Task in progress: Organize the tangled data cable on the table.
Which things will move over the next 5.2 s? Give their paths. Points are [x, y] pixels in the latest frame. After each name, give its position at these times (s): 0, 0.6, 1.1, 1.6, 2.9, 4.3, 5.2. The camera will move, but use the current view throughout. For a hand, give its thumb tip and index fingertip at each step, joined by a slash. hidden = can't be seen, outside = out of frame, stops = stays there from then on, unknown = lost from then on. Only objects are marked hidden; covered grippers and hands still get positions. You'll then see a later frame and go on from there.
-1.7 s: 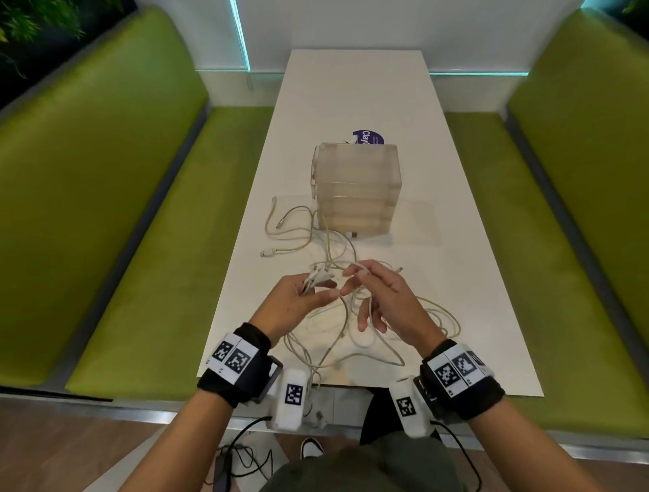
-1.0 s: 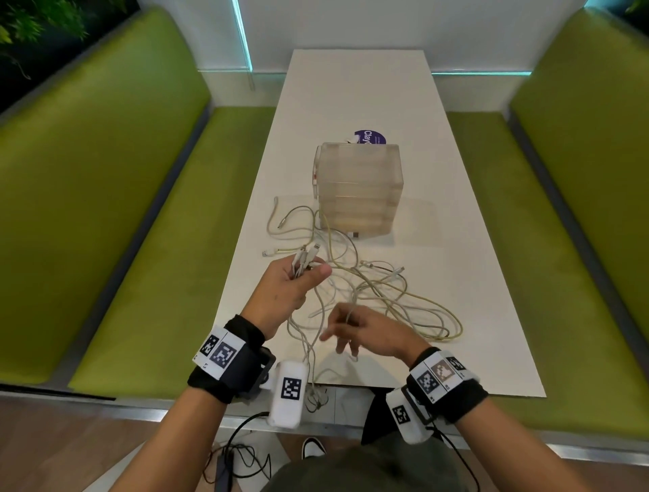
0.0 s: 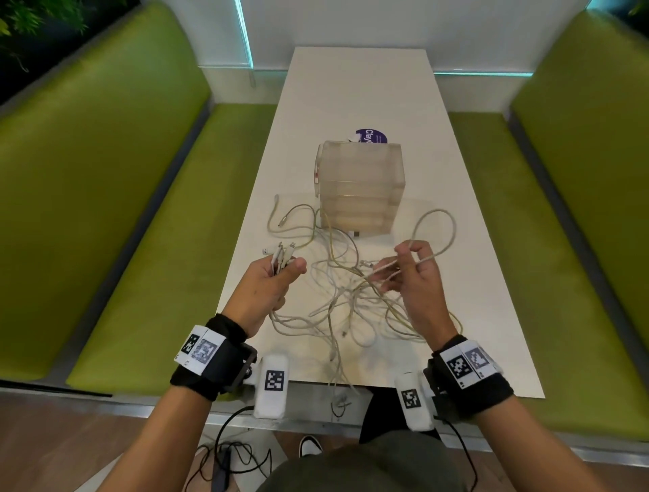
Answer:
tangled bunch of white data cables: [345, 284] [351, 284] [350, 279] [345, 272] [334, 260] [338, 265] [338, 255]
left hand: [302, 259]/[300, 273] [294, 248]/[295, 265] [287, 238]/[283, 263] [296, 251]/[311, 269] [284, 230]/[302, 248] [341, 262]/[334, 276] [328, 259]/[307, 279]
right hand: [400, 247]/[397, 251] [336, 337]/[333, 338] [351, 324]/[343, 324] [344, 313]/[342, 310] [355, 253]/[359, 276] [344, 264]/[342, 267] [378, 267]/[363, 258]

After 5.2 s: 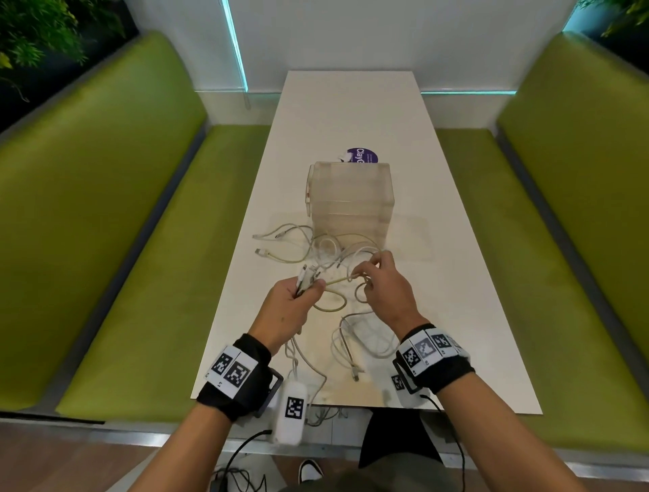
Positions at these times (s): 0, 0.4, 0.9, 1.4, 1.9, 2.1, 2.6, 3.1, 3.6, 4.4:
left hand: [319, 279]/[298, 300] [327, 275]/[327, 283] [344, 278]/[340, 275] [293, 245]/[273, 262] [337, 278]/[332, 272] [340, 284]/[335, 281] [312, 267]/[313, 274] [297, 256]/[294, 266] [350, 286]/[343, 272] [316, 282]/[309, 293]
right hand: [370, 284]/[355, 276] [348, 279]/[343, 283] [343, 287]/[343, 284] [371, 278]/[360, 274] [365, 276]/[349, 275] [365, 274]/[349, 274] [359, 276]/[343, 265] [389, 289]/[365, 271] [346, 286]/[336, 285] [351, 281]/[343, 277]

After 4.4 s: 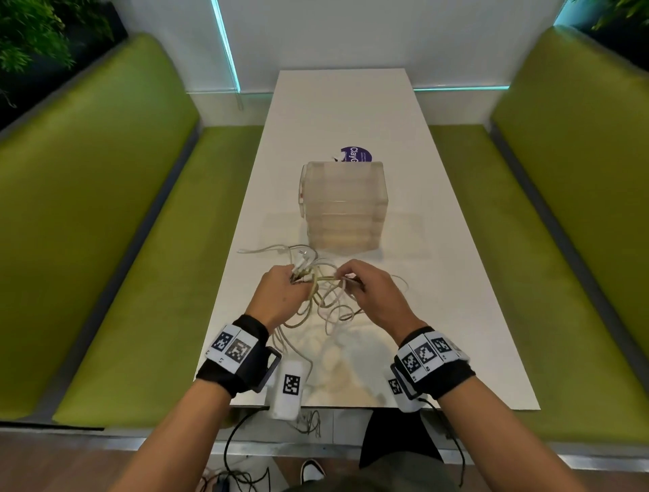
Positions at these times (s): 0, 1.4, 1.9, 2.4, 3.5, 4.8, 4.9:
left hand: [310, 283]/[304, 295] [301, 267]/[297, 272] [315, 277]/[315, 273] [302, 271]/[296, 278] [275, 265]/[282, 282] [288, 270]/[286, 273] [291, 274]/[287, 276]
right hand: [346, 282]/[337, 278] [338, 274]/[338, 271] [351, 263]/[353, 259] [364, 321]/[352, 274] [319, 405]/[314, 400] [341, 320]/[333, 309] [329, 302]/[320, 282]

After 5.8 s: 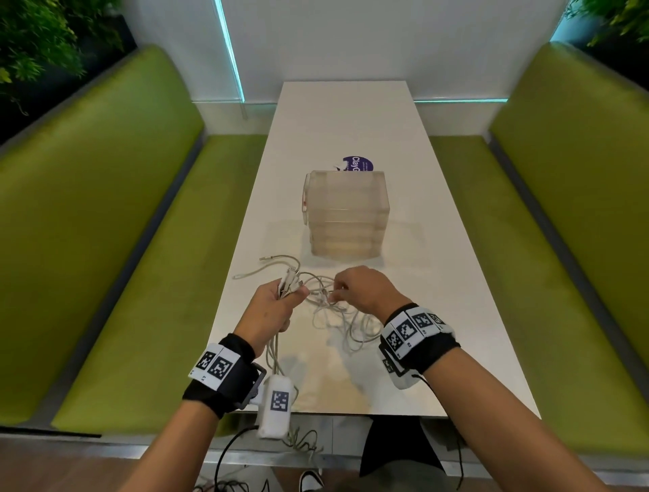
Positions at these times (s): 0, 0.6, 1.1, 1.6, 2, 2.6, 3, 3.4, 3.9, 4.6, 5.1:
tangled bunch of white data cables: [317, 294] [320, 297] [315, 301] [329, 299] [329, 304] [303, 316] [307, 309] [319, 304] [320, 310] stops
left hand: [305, 288]/[295, 291] [303, 271]/[317, 283] [292, 265]/[299, 274] [346, 300]/[333, 309] [303, 265]/[315, 283] [292, 261]/[313, 268] [277, 254]/[288, 266] [277, 260]/[297, 270] [315, 271]/[317, 287] [328, 286]/[320, 302] [326, 303]/[320, 308]
right hand: [328, 296]/[338, 293] [337, 298]/[334, 298] [353, 349]/[353, 353] [329, 270]/[326, 275] [345, 275]/[337, 256] [334, 323]/[317, 312] [328, 318]/[320, 316] [353, 279]/[351, 294] [322, 289]/[322, 310] [333, 290]/[343, 283] [339, 304]/[338, 290]

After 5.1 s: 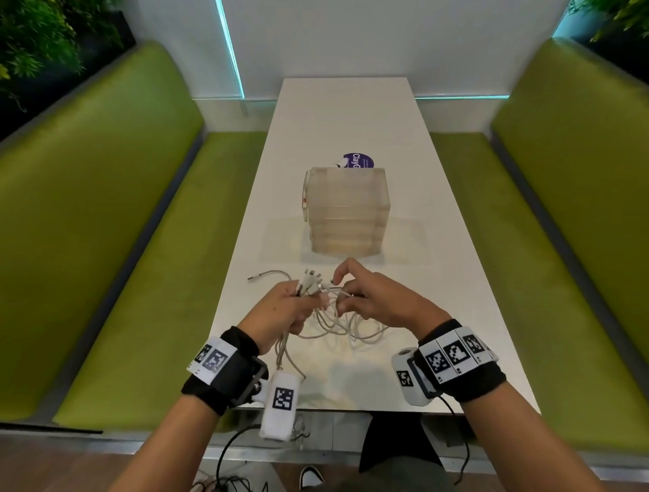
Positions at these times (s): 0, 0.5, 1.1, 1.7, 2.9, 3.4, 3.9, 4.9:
tangled bunch of white data cables: [324, 309] [318, 299] [321, 311] [310, 311] [321, 308] [319, 308] [315, 308] [288, 311]
left hand: [326, 299]/[319, 305] [275, 267]/[274, 280] [317, 295]/[310, 303] [307, 310]/[296, 321] [304, 294]/[312, 306] [270, 263]/[274, 275] [271, 263]/[274, 277] [255, 290]/[268, 301]
right hand: [339, 301]/[338, 286] [370, 285]/[355, 291] [329, 302]/[331, 286] [335, 344]/[328, 337] [314, 344]/[314, 354] [354, 437]/[304, 380] [334, 397]/[323, 391] [300, 270]/[296, 273]

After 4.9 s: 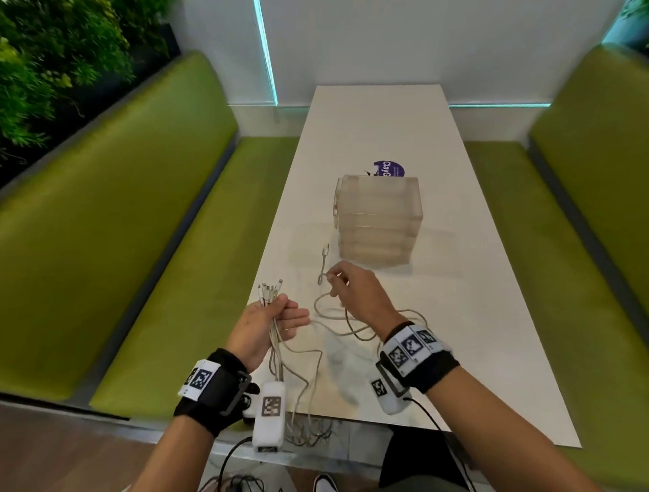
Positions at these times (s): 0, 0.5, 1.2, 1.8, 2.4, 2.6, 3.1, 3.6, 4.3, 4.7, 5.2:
tangled bunch of white data cables: [316, 317] [318, 321] [334, 313] [336, 314] [337, 294] [350, 291] [337, 299] [315, 284] [331, 289] [351, 289] [360, 288]
left hand: [286, 294]/[297, 306] [296, 279]/[313, 280] [277, 264]/[289, 276] [318, 264]/[328, 282] [315, 259]/[326, 274] [346, 262]/[357, 285] [334, 267]/[337, 282] [294, 249]/[299, 262] [310, 258]/[318, 272] [344, 266]/[345, 281] [361, 264]/[364, 260]
right hand: [330, 277]/[326, 279] [345, 320]/[338, 325] [395, 283]/[397, 299] [361, 299]/[360, 309] [393, 243]/[385, 252] [360, 271]/[358, 276] [384, 265]/[387, 271] [391, 256]/[401, 267] [404, 230]/[399, 229] [414, 233]/[397, 219] [364, 256]/[369, 255]

